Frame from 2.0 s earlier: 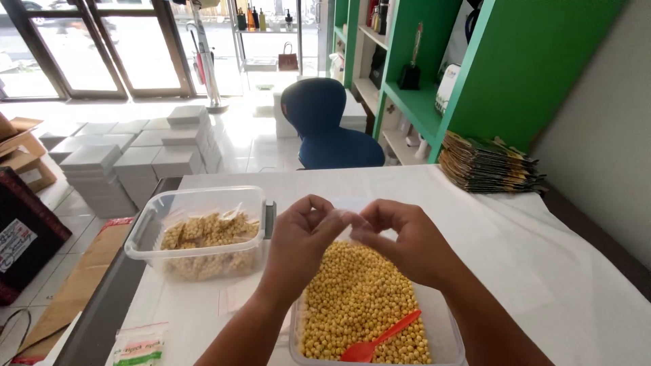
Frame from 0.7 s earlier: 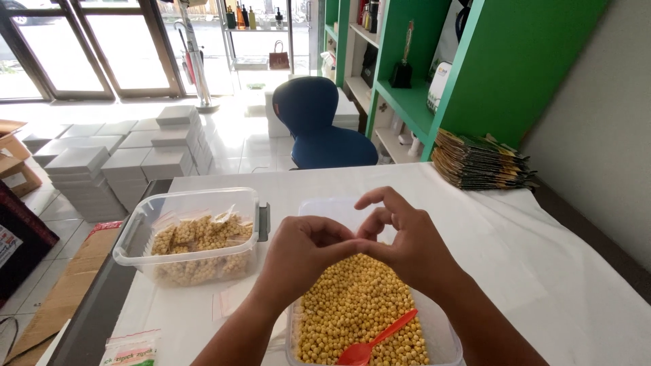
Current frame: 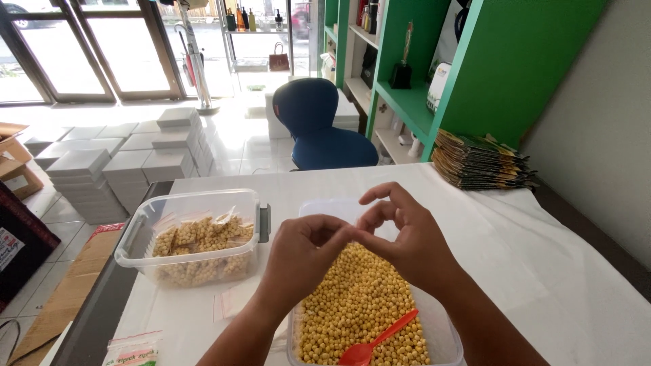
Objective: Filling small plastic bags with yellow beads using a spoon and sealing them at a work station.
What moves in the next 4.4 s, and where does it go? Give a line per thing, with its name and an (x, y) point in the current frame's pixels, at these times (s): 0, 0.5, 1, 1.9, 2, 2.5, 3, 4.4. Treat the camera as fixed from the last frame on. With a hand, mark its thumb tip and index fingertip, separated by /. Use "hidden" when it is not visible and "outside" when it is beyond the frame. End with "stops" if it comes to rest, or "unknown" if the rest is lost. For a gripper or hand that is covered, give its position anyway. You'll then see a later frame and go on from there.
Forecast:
small clear zip bag: (351, 233) (348, 230) (352, 231) (356, 244) (357, 241) (360, 242) (362, 249) (351, 234)
left hand: (359, 230)/(356, 232) (351, 227)/(352, 227) (357, 231)/(351, 228) (358, 249)/(351, 253) (358, 247)/(353, 253) (369, 256)/(366, 230) (367, 267)/(368, 235) (364, 243)/(353, 228)
right hand: (347, 233)/(361, 207) (349, 235)/(360, 216) (350, 229)/(354, 229) (361, 241)/(357, 235) (359, 239)/(358, 245) (352, 237)/(364, 247) (361, 250)/(371, 247) (394, 336)/(398, 336)

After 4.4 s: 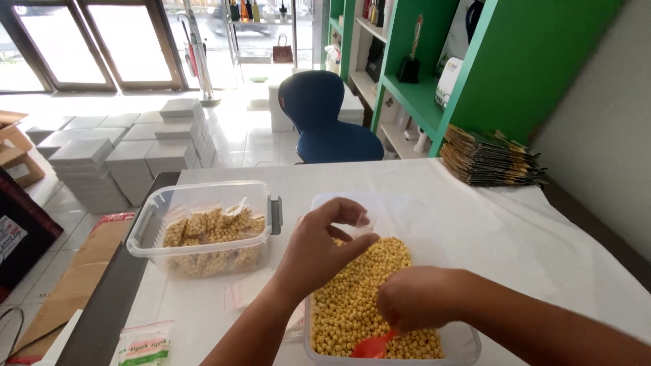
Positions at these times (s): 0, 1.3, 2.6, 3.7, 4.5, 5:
red plastic spoon: (387, 339) (431, 252) (407, 233) (393, 302) (418, 226) (414, 213)
small clear zip bag: (362, 227) (362, 246) (364, 249) (359, 224) (361, 243) (359, 238)
left hand: (376, 236)/(364, 221) (381, 258)/(371, 233) (378, 262)/(374, 241) (372, 229)/(367, 213) (371, 256)/(372, 228) (377, 244)/(371, 226)
right hand: (402, 329)/(406, 329) (441, 248)/(441, 260) (415, 228)/(419, 232) (400, 289)/(396, 298) (431, 222)/(428, 225) (437, 206)/(432, 223)

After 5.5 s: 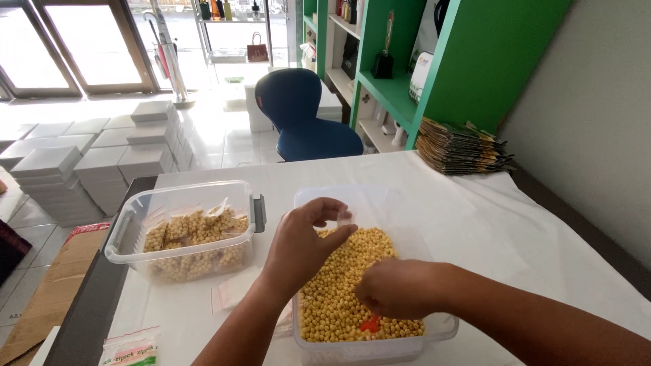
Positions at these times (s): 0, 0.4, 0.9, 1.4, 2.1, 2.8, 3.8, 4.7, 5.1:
red plastic spoon: (374, 319) (376, 278) (403, 217) (399, 218) (400, 218) (365, 307) stops
small clear zip bag: (344, 222) (343, 225) (346, 239) (345, 239) (344, 237) (353, 235) (348, 237) (348, 221) (225, 195)
left hand: (357, 225)/(347, 211) (357, 230)/(350, 214) (357, 248)/(355, 230) (359, 249)/(356, 227) (359, 242)/(352, 225) (357, 226)/(344, 220) (344, 217)/(344, 220) (350, 231)/(342, 210) (229, 187)/(191, 155)
right hand: (383, 302)/(385, 316) (378, 268)/(380, 273) (412, 216)/(413, 220) (408, 217)/(406, 220) (405, 218)/(412, 225) (346, 229)/(354, 230) (356, 219)/(356, 223) (360, 214)/(369, 220) (338, 270)/(338, 258)

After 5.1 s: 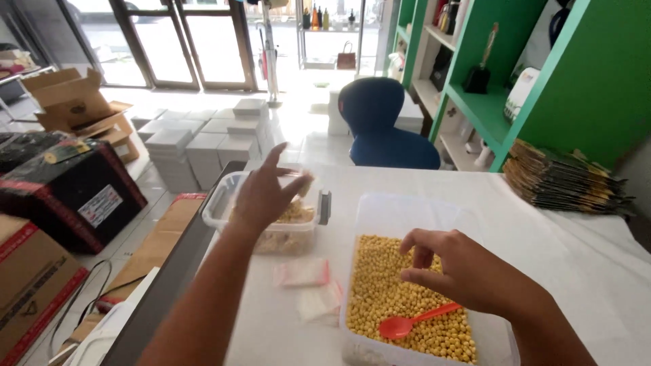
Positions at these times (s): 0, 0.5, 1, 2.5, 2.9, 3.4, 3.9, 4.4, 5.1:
small clear zip bag: (303, 186) (307, 209) stops
small clear zip bag: hidden (304, 275) (308, 273) (428, 232) (428, 231) (431, 233) (422, 238) (429, 237) (441, 236)
left hand: (311, 178)/(285, 146) (278, 290)/(272, 292) (285, 286)/(288, 279) (425, 237)/(439, 199) (436, 230)/(419, 235) (435, 230)/(427, 247) (424, 228)/(416, 243) (427, 236)/(418, 242) (445, 254)/(452, 227)
right hand: (399, 275)/(400, 264) (397, 292)/(402, 289) (398, 293)/(401, 290) (435, 239)/(429, 239) (428, 230)/(435, 242) (420, 244)/(430, 249) (427, 228)/(430, 240) (436, 239)/(439, 224) (435, 229)/(450, 242)

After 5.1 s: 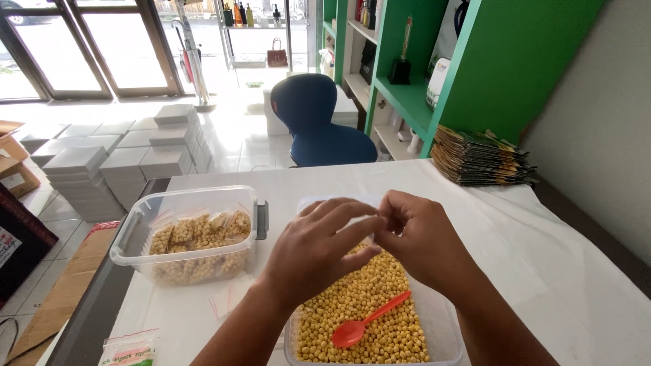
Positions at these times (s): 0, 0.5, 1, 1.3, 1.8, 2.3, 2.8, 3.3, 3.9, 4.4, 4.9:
red plastic spoon: (368, 320) (368, 320) (368, 320) (373, 335) (355, 310) (371, 295) (420, 225) (415, 232) (383, 275) (369, 317) (422, 233)
small clear zip bag: (374, 232) (371, 234) (362, 220) (365, 224) (361, 219) (359, 221) (358, 244) (360, 245) (347, 219) (349, 224) (361, 246)
left hand: (379, 251)/(381, 223) (378, 247)/(377, 224) (370, 235)/(364, 209) (375, 237)/(372, 217) (372, 232)/(368, 214) (372, 233)/(366, 208) (379, 259)/(374, 234) (381, 263)/(374, 236) (355, 207)/(357, 201) (361, 216)/(362, 206) (377, 263)/(374, 234)
right hand: (368, 226)/(383, 237) (371, 231)/(385, 233) (384, 243)/(379, 244) (387, 321)/(391, 330) (374, 309)/(369, 311) (381, 288)/(382, 290) (427, 222)/(433, 233) (420, 228)/(427, 240) (401, 275)/(397, 277) (380, 312)/(385, 316) (435, 230)/(436, 237)

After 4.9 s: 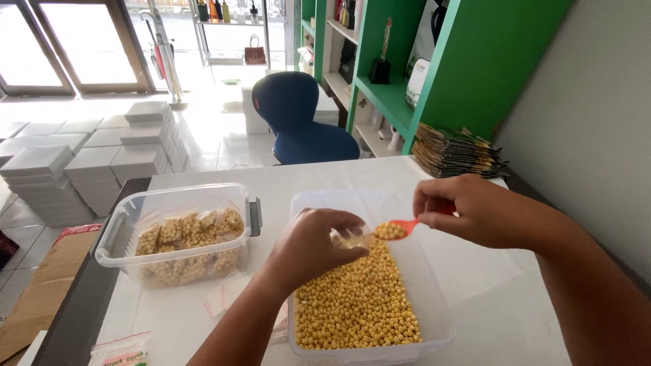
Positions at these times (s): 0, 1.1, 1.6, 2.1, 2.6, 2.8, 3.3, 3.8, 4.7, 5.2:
red plastic spoon: (412, 224) (401, 222) (400, 232) (355, 332) (373, 284) (402, 243) (402, 221) (405, 226) (373, 318) (373, 318)
small clear zip bag: (352, 239) (353, 242) (347, 222) (345, 217) (349, 226) (348, 236) (350, 237) (348, 236) (352, 229) (358, 223)
left hand: (367, 255)/(364, 227) (371, 258)/(365, 233) (353, 212)/(351, 207) (353, 210)/(351, 197) (363, 232)/(357, 211) (361, 244)/(361, 217) (361, 249)/(361, 223) (365, 243)/(360, 224) (348, 214)/(345, 212) (353, 209)/(351, 209)
right hand: (421, 221)/(423, 228) (407, 225)/(418, 231) (411, 230)/(416, 245) (363, 324)/(367, 333) (376, 275)/(378, 283) (412, 242)/(413, 245) (411, 223)/(410, 228) (411, 228)/(412, 237) (353, 222)/(359, 215) (372, 208)/(369, 211)

